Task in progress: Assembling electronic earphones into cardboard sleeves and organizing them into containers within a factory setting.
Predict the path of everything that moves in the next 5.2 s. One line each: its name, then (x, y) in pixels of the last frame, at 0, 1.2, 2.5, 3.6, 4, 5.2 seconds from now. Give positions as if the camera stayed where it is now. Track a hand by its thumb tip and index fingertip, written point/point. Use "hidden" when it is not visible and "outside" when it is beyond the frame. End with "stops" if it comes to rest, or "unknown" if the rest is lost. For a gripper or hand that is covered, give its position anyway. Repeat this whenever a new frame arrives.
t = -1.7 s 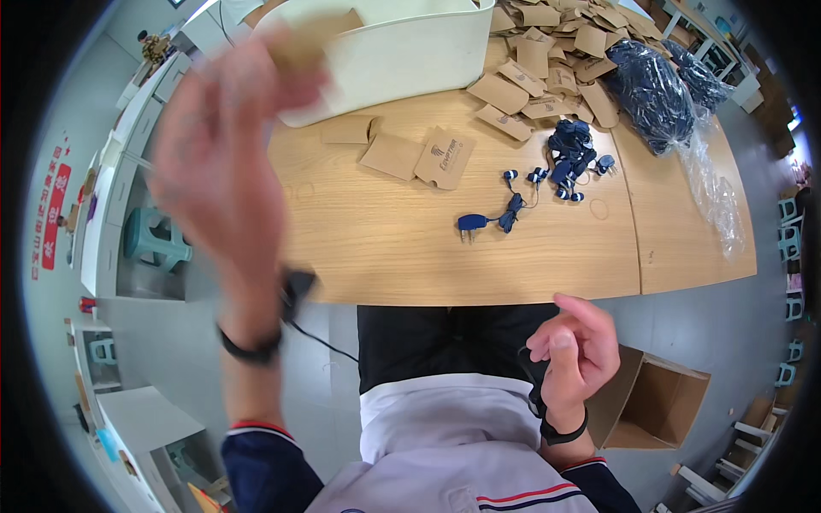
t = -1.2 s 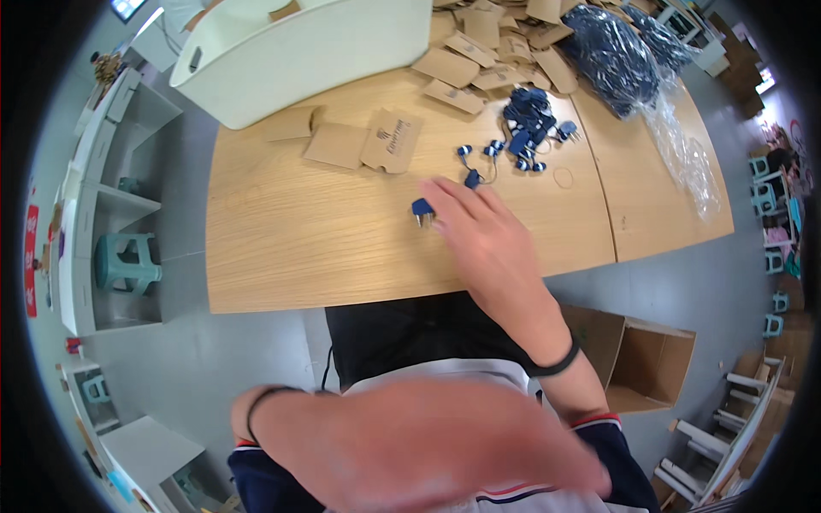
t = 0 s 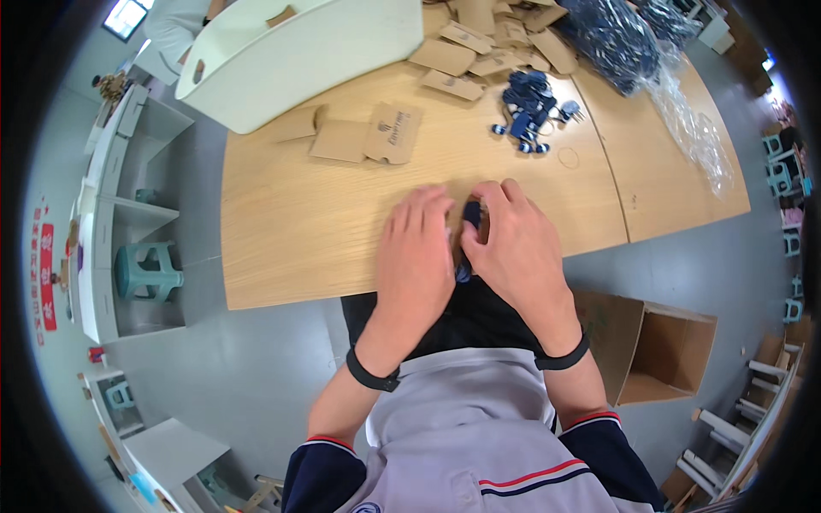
navy blue wired earphones: (470, 231) (495, 229) (522, 248) (427, 199) stops
left hand: (441, 231)/(445, 201) (482, 229)/(491, 204) (501, 263)/(483, 212) (418, 232)/(389, 192) (279, 223)/(263, 167) outside
right hand: (469, 227)/(486, 204) (550, 215)/(559, 203) (524, 252)/(515, 235) unknown

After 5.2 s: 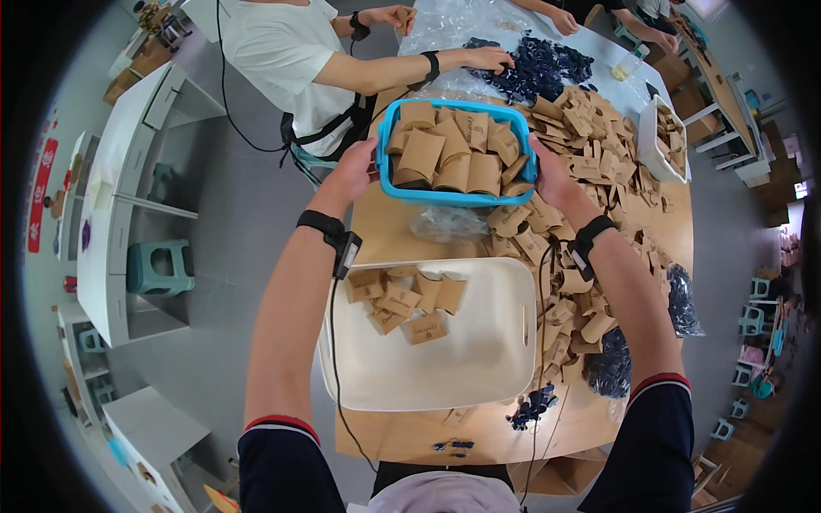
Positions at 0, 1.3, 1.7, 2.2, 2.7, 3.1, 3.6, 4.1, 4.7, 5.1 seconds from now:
blue plastic basket: (455, 154) (654, 505) (601, 507) (563, 470) (544, 467) (545, 469) (556, 484) (594, 501) (646, 173) (406, 123)
batch of packed cardboard sleeves: (455, 151) (634, 483) (587, 502) (551, 465) (539, 442) (542, 432) (542, 432) (542, 432) hidden hidden
left hand: (375, 132)/(389, 142) (629, 508)/(629, 493) (597, 495)/(596, 491) (550, 461)/(545, 461) (527, 449)/(530, 453) (523, 458)/(528, 460) (532, 466)/(534, 471) (587, 485)/(588, 476) (478, 439)/(479, 429) (437, 421)/(439, 412)
right hand: (530, 135)/(518, 146) (685, 486)/(676, 476) outside (582, 471)/(580, 466) (567, 450)/(566, 450) (575, 451)/(572, 449) (586, 466)/(580, 472) (602, 512)/(606, 505) (691, 204)/(688, 191) (491, 109)/(499, 117)

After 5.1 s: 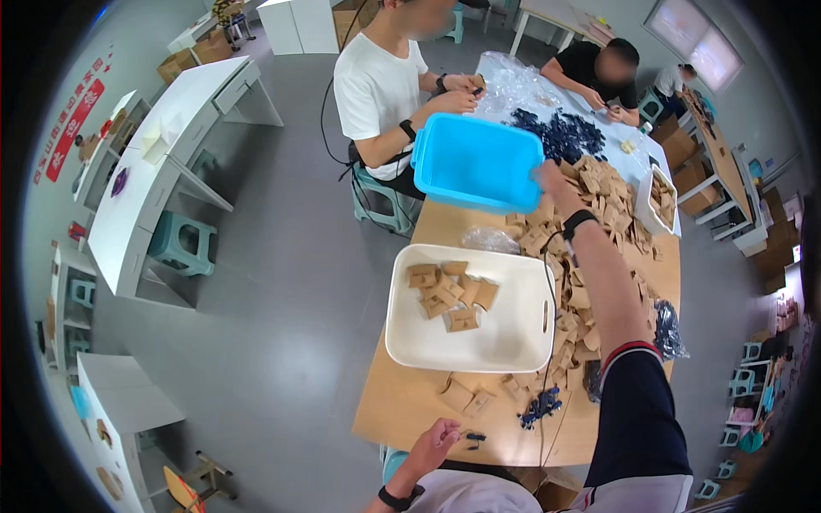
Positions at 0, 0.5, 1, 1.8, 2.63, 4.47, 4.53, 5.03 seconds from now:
blue plastic basket: (478, 163) (471, 183) stops
teal plastic stool: (394, 462) hidden hidden hidden hidden (389, 414) (389, 414) hidden
left hand: (459, 432)/(460, 425) (438, 436)/(438, 429) (418, 444)/(409, 418) (412, 429)/(415, 407) (366, 450)/(368, 444) unknown
right hand: (538, 168)/(544, 175) (535, 192)/(540, 193) (619, 510)/(619, 496) (454, 489)/(471, 473) (455, 506)/(459, 503) (469, 486)/(465, 483) (471, 484)/(465, 481) (477, 460)/(472, 460)

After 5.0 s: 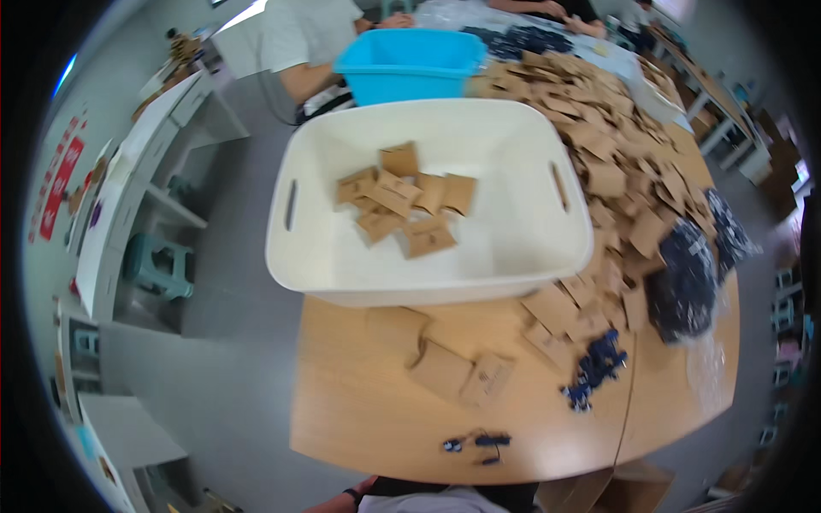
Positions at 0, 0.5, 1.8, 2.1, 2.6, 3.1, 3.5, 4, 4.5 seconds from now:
navy blue wired earphones: (486, 442) (486, 442) (569, 476) (585, 469) (639, 479) outside outside outside outside
brown cardboard sleeve: (441, 369) (441, 369) (441, 369) (441, 369) (474, 363) outside outside outside outside
right hand: (517, 464)/(510, 464) (540, 483)/(539, 481) (591, 497)/(611, 485) (581, 473)/(588, 455) (639, 477)/(668, 460) unknown

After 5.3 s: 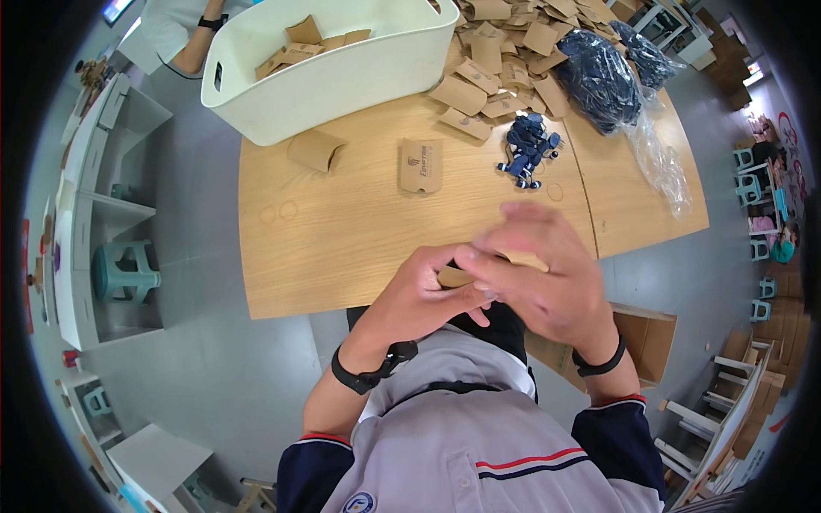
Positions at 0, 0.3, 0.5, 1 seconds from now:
brown cardboard sleeve: (457, 276) (447, 284) (441, 269) (537, 218)
left hand: (491, 287)/(499, 272) (471, 297)/(481, 285) (473, 290)/(478, 279) (484, 244)/(497, 201)
right hand: (490, 282)/(473, 251) (468, 288)/(446, 267) (471, 291)/(456, 258) (484, 285)/(502, 261)

